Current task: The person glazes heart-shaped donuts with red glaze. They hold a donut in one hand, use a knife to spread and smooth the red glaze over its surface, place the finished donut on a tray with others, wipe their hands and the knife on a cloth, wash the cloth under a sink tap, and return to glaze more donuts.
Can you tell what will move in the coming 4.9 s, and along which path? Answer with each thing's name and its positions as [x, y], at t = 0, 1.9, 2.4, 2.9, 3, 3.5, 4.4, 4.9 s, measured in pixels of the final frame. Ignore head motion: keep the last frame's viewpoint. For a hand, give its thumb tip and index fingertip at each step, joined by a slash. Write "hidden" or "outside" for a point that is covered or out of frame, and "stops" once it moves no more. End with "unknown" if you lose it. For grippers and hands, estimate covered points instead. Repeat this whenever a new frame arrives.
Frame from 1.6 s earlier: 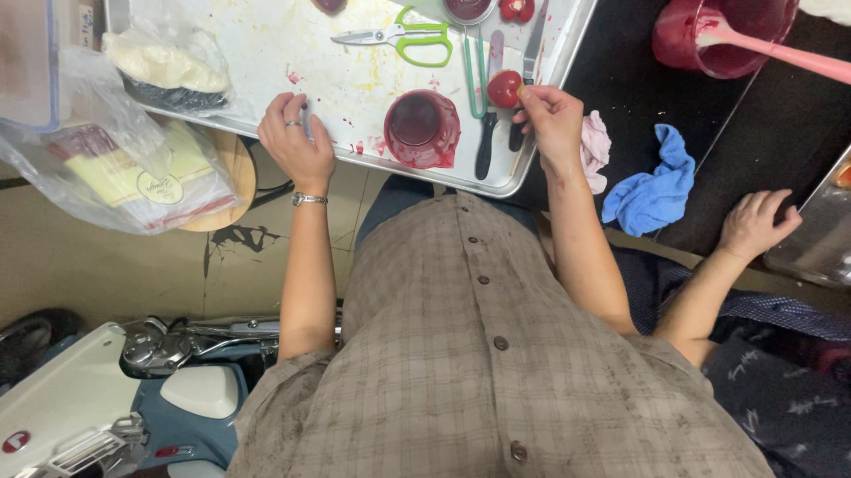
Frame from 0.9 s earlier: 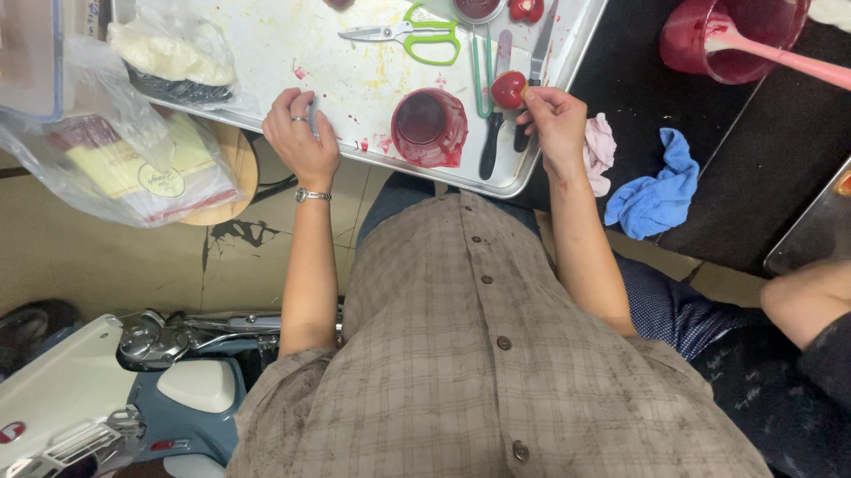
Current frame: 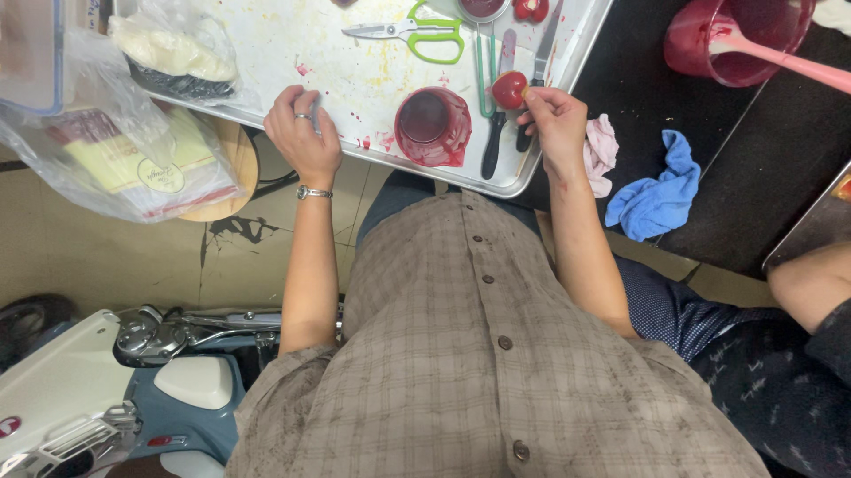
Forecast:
bright red glazed heart pastry: [509, 90] [528, 81] [527, 83] [540, 73] [547, 72] [564, 90] [576, 112] [568, 134]
bright red glazed heart pastry: hidden hidden hidden outside outside [504, 77] [515, 101] [484, 129]
right hand: [520, 76]/[514, 75] [542, 66]/[531, 63] [545, 78]/[535, 74] [563, 80]/[553, 76] [572, 81]/[561, 77] [585, 102]/[574, 94] [598, 122]/[586, 112] [593, 142]/[584, 133]

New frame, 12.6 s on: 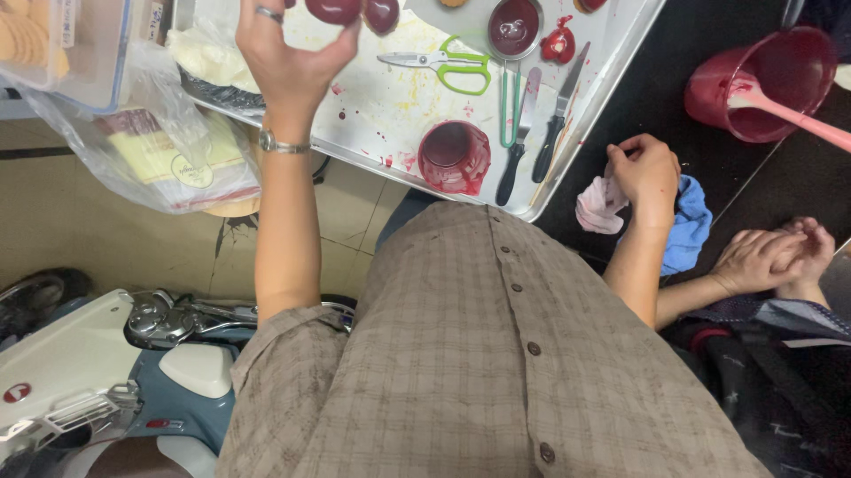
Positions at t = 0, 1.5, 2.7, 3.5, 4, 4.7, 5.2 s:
dark red glazed heart pastry: [332, 7] [534, 202] [519, 146] [493, 100] [364, 21] outside outside
plastic measuring cup of red glaze: [453, 157] [453, 157] [453, 157] [453, 157] [453, 157] [453, 157] [429, 98]
left hand: [360, 6]/outside [505, 224]/[519, 151] [499, 184]/[504, 110] [482, 135]/[468, 66] unknown
right hand: [613, 148]/[623, 151] [608, 146]/[617, 149] [607, 146]/[615, 150] [606, 143]/[615, 148] [605, 140]/[613, 145] [604, 150]/[611, 154] [592, 144]/[597, 147]

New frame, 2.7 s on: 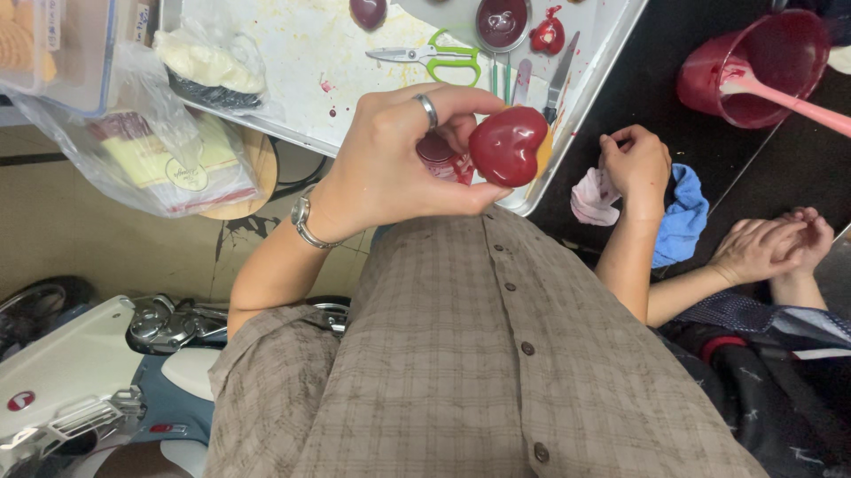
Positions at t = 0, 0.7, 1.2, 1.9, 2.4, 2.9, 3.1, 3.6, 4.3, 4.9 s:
dark red glazed heart pastry: [509, 145] [483, 99] [352, 24] outside stops
plastic measuring cup of red glaze: [443, 154] [443, 154] [443, 154] [443, 154] [425, 101] [413, 101] [408, 113] [394, 173] [398, 132] [388, 131]
left hand: [495, 182]/[497, 108] [476, 133]/[460, 65] unknown
right hand: [606, 140]/[614, 144] [605, 137]/[614, 141] [603, 133]/[612, 138] [603, 143]/[610, 148] [590, 138]/[596, 141] [551, 136]/[559, 136] [533, 140]/[540, 139] [512, 163]/[518, 165] [480, 153]/[484, 133] [527, 138]/[533, 121]

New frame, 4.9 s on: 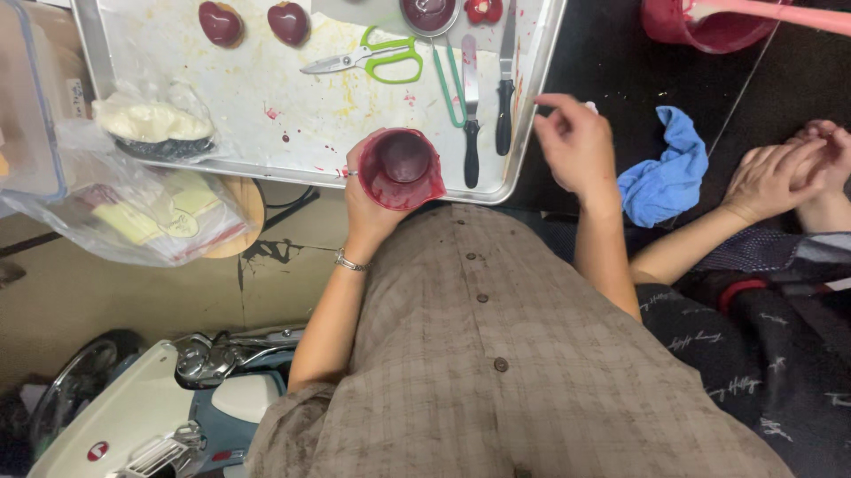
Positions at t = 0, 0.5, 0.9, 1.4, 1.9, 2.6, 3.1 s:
plastic measuring cup of red glaze: [400, 169] [421, 163] [423, 162] [391, 140] [362, 134] [365, 146] [362, 55]
left hand: [432, 190]/[379, 136] [430, 166]/[382, 125] [435, 166]/[386, 115] [434, 175]/[383, 122] [405, 169]/[362, 119] [403, 179]/[362, 130] [409, 109]/[358, 43]
right hand: [538, 123]/[540, 104] [577, 129]/[594, 101] [579, 122]/[593, 93] [576, 113]/[589, 91] [549, 109]/[561, 89] [529, 126]/[541, 105] [529, 132]/[540, 109]

